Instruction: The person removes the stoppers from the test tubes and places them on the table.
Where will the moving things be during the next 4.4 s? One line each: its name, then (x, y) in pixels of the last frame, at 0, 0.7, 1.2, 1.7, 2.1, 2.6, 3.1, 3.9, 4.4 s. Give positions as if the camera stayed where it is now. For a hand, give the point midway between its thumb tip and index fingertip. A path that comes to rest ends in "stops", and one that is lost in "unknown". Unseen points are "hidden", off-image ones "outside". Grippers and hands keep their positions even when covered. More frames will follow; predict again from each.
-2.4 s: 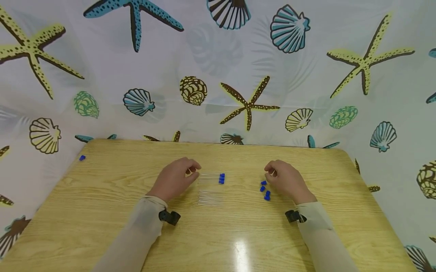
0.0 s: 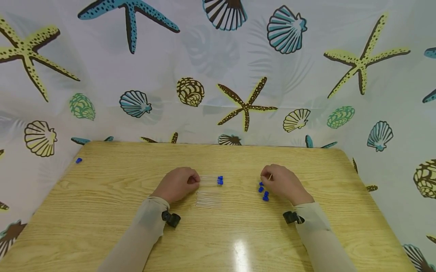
clear glass test tube: (208, 183) (212, 171) (217, 166) (222, 169) (227, 172) (229, 174) (230, 173) (230, 175) (229, 177)
blue stopper: (220, 183) (224, 169) (230, 165) (237, 168) (242, 173) (244, 175) (244, 174) (243, 177) (242, 179)
left hand: (190, 179) (193, 170) (195, 167) (200, 169) (204, 172) (205, 173) stops
right hand: (245, 174) (245, 173) (241, 169) (232, 168) (229, 170) (230, 173) (229, 173) (229, 176) (228, 179)

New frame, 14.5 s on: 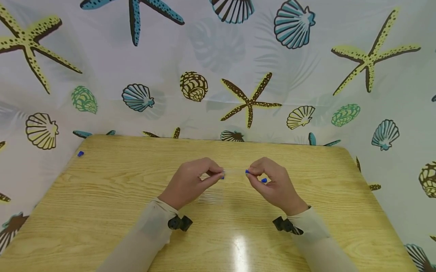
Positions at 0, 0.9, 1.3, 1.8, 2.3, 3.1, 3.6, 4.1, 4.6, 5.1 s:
clear glass test tube: (234, 172) (235, 174) (235, 179) (233, 179) (219, 169) (216, 177) (214, 183) (212, 185) stops
blue stopper: (247, 172) (248, 174) (248, 183) (246, 182) (260, 174) (263, 175) (264, 180) stops
left hand: (212, 172) (211, 173) (211, 175) (209, 175) (203, 169) (200, 172) (199, 177) stops
right hand: (234, 173) (234, 175) (236, 179) (234, 180) (244, 173) (248, 172) (252, 178) stops

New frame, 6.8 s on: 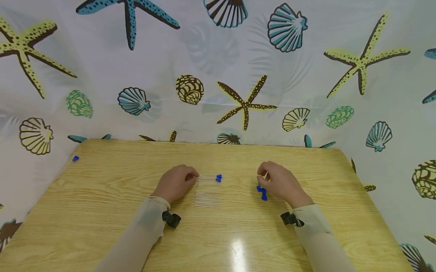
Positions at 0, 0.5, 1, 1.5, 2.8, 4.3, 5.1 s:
clear glass test tube: (207, 180) (208, 180) (208, 178) (215, 167) (231, 171) stops
blue stopper: (219, 180) (219, 180) (219, 178) (228, 165) (246, 171) (245, 173) (244, 175)
left hand: (189, 174) (190, 176) (189, 175) (194, 167) (207, 169) (209, 171) (210, 172)
right hand: (243, 174) (243, 174) (242, 174) (238, 169) (233, 169) (231, 171) (231, 173)

